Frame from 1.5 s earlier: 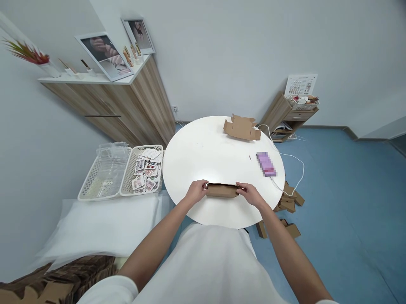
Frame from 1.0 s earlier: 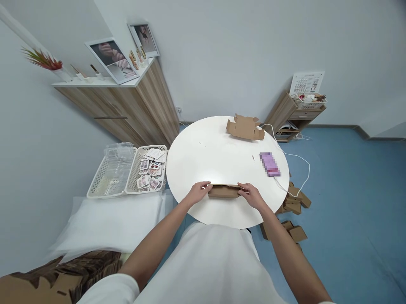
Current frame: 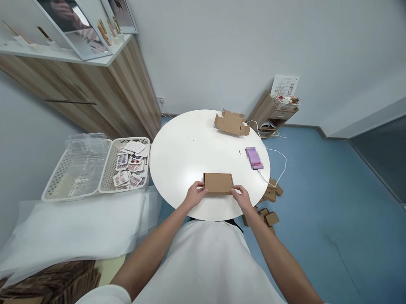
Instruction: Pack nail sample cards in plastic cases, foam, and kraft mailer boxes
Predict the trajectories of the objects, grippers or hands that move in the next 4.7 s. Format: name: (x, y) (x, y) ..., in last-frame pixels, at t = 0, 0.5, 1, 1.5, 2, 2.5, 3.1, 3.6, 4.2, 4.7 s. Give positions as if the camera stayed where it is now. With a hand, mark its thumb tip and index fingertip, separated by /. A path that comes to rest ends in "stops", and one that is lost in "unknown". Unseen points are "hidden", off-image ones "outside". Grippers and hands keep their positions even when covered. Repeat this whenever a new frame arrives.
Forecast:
folded kraft mailer box: (218, 183) (223, 190) (238, 188) (296, 203) hidden hidden hidden hidden hidden hidden
left hand: (206, 191)/(205, 186) (214, 192)/(208, 181) (230, 190)/(225, 179) (290, 207)/(284, 193) (294, 203)/(293, 194) (245, 191)/(242, 186) (238, 184)/(235, 181) (221, 183)/(217, 179) (148, 205)/(145, 200) (135, 196)/(133, 192)
right hand: (233, 190)/(233, 189) (236, 195)/(241, 188) (251, 196)/(250, 186) (306, 215)/(308, 211) (305, 211)/(303, 206) (267, 181)/(265, 176) (251, 166)/(252, 161) (235, 173)/(232, 167) (175, 195)/(171, 190) (152, 191)/(149, 186)

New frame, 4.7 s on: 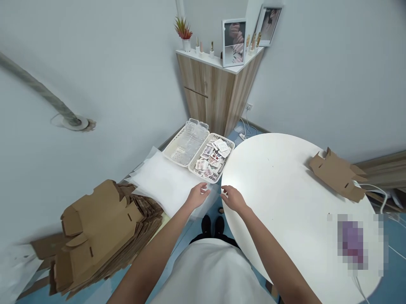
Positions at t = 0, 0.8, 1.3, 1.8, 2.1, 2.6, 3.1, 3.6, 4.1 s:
white nail sample card with pink nails: hidden (202, 161) (203, 161) (217, 168) (257, 201) (311, 250) (309, 251) (309, 251) (315, 261)
right hand: (223, 194)/(221, 188) (205, 173)/(207, 165) (204, 171)/(208, 165) (221, 177)/(225, 169) (262, 209)/(261, 199) (314, 255)/(306, 249) (315, 258)/(307, 250) (316, 259)/(307, 246) (325, 264)/(315, 251)

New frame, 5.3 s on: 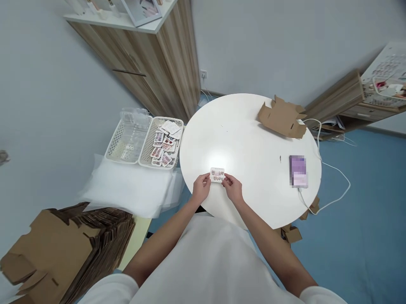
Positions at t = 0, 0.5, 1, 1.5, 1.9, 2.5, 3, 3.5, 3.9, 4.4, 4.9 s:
white nail sample card with pink nails: (217, 176) (194, 165) (194, 166) (194, 160) stops
clear hinged plastic case: hidden hidden hidden hidden hidden hidden hidden hidden hidden (127, 144) (117, 151)
left hand: (211, 180)/(211, 174) (190, 173)/(190, 165) (189, 174)/(189, 163) (189, 170)/(189, 158) (189, 170)/(188, 158) (174, 187)/(167, 176) (127, 194)/(125, 185) (118, 178)/(116, 171) (121, 152)/(114, 144) (128, 149)/(121, 140) (110, 153)/(109, 148)
right hand: (224, 181)/(224, 174) (199, 170)/(200, 166) (198, 174)/(201, 166) (197, 169)/(201, 161) (197, 169)/(202, 162) (199, 179)/(201, 172) (148, 179)/(151, 173) (130, 168)/(134, 162) (120, 147)/(127, 142) (121, 145)/(131, 140) (121, 151)/(125, 144)

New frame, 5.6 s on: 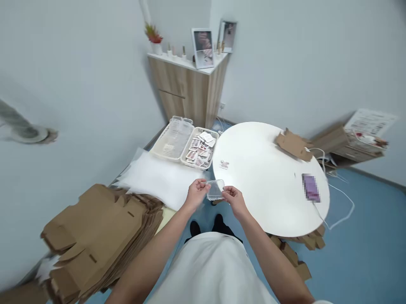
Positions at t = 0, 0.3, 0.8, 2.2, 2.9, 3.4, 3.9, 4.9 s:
clear hinged plastic case: (215, 189) (262, 206) (292, 197) (289, 195) (295, 196) (290, 198) (282, 196) (269, 197)
left hand: (210, 185)/(206, 181) (259, 196)/(256, 185) (289, 198)/(284, 196) (288, 206)/(285, 185) (296, 206)/(289, 187) (286, 201)/(281, 191) (279, 201)/(273, 190) (262, 204)/(262, 196)
right hand: (224, 192)/(223, 190) (269, 204)/(265, 200) (302, 195)/(296, 188) (291, 208)/(291, 197) (300, 205)/(298, 193) (305, 181)/(296, 189) (293, 197)/(290, 193) (277, 208)/(274, 201)

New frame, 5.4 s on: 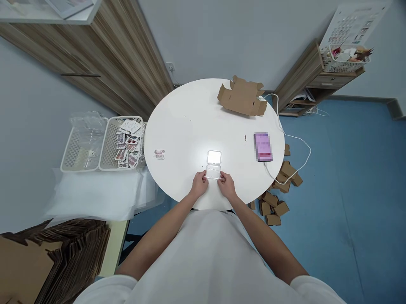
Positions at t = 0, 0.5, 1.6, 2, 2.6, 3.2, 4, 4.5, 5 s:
white nail sample card with pink nails: (159, 154) (159, 154) (160, 154) (158, 154) (162, 157) (203, 171) (214, 172) (213, 174) (218, 179)
left hand: (206, 182)/(209, 173) (194, 185)/(193, 176) (154, 160)/(159, 149) (154, 160)/(158, 150) (159, 164)/(160, 150) (198, 177)/(202, 164) (207, 181)/(210, 166) (206, 177)/(207, 171) (210, 181)/(210, 172)
right hand: (220, 181)/(219, 172) (223, 187)/(224, 178) (166, 160)/(168, 148) (166, 160)/(166, 150) (169, 164)/(170, 150) (209, 179)/(211, 165) (219, 180)/(220, 166) (220, 179)/(220, 169) (230, 169)/(225, 166)

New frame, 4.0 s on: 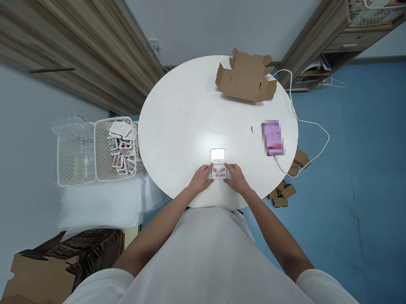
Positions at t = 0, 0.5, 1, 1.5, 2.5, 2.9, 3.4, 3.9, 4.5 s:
white nail sample card with pink nails: (219, 172) (218, 176) (225, 188) (231, 199) (196, 190) (155, 175) (143, 163) (139, 152) (137, 148)
clear hinged plastic case: (219, 171) (218, 173) (224, 182) (231, 192) (198, 186) (158, 173) (146, 162) (141, 151) (138, 148)
left hand: (213, 181)/(214, 164) (211, 178)/(211, 170) (217, 186)/(215, 175) (220, 193)/(219, 181) (193, 191)/(191, 182) (157, 177)/(156, 169) (153, 168)/(150, 161) (151, 162)/(146, 154) (151, 160)/(144, 151)
right hand: (226, 180)/(225, 164) (226, 179)/(226, 167) (238, 171)/(232, 167) (245, 185)/(240, 179) (205, 189)/(209, 180) (169, 178)/(172, 166) (157, 170)/(161, 158) (152, 159)/(159, 150) (152, 157)/(160, 147)

